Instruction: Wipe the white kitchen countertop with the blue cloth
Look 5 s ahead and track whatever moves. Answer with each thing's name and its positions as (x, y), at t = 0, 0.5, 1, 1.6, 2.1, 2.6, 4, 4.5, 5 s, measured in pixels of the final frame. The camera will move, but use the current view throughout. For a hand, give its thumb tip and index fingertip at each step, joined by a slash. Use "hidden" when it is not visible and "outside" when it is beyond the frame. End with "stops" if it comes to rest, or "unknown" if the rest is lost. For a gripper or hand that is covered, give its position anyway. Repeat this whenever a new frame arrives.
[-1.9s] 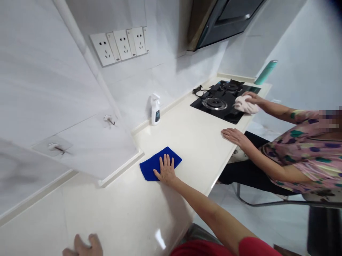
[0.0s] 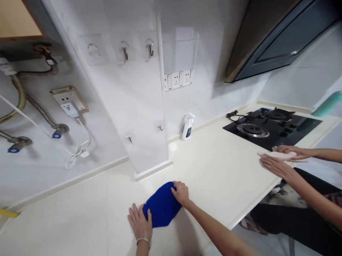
blue cloth: (162, 205) (159, 191) (166, 195) (170, 215) (165, 205) hidden (120, 177) (119, 185) hidden
left hand: (148, 211)/(143, 205) (140, 192)/(138, 190) (146, 215)/(147, 211) (179, 207)/(178, 194) (171, 207)/(169, 196) unknown
right hand: (174, 188)/(173, 183) (175, 175)/(172, 171) (193, 199)/(189, 200) (217, 215)/(209, 206) stops

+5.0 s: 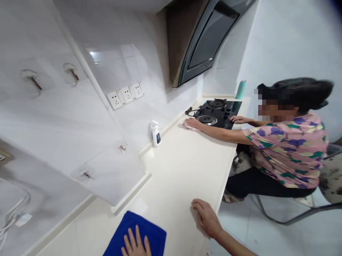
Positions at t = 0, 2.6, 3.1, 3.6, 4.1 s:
blue cloth: hidden (160, 165) (159, 164) (178, 186) (173, 232)
right hand: (202, 215)/(193, 208) (146, 167)/(144, 162) (146, 166)/(144, 161) (164, 187)/(160, 178) (151, 238)/(147, 220)

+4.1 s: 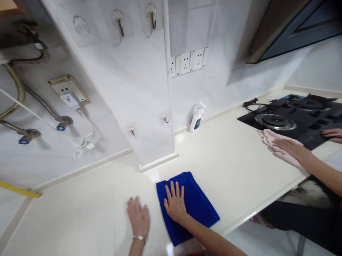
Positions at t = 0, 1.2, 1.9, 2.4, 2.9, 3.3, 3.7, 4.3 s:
blue cloth: (186, 206) (125, 193) (125, 181) (127, 179) (137, 192) (160, 205) (173, 207) (179, 204)
left hand: (143, 206)/(138, 198) (134, 188)/(129, 181) (132, 177)/(127, 173) (133, 180)/(128, 175) (146, 201)/(142, 190) (170, 212)/(168, 197) (182, 214)/(182, 198) (186, 213)/(187, 197)
right hand: (165, 199)/(166, 185) (223, 211)/(217, 202) stops

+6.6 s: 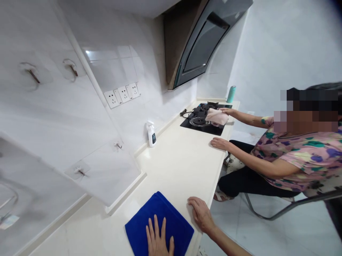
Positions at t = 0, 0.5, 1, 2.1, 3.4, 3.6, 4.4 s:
blue cloth: (159, 229) (159, 226) hidden outside (85, 227) (87, 237) (160, 241)
right hand: (197, 212)/(188, 205) (198, 212)/(188, 205) (197, 211)/(189, 205) (189, 218)/(186, 207) stops

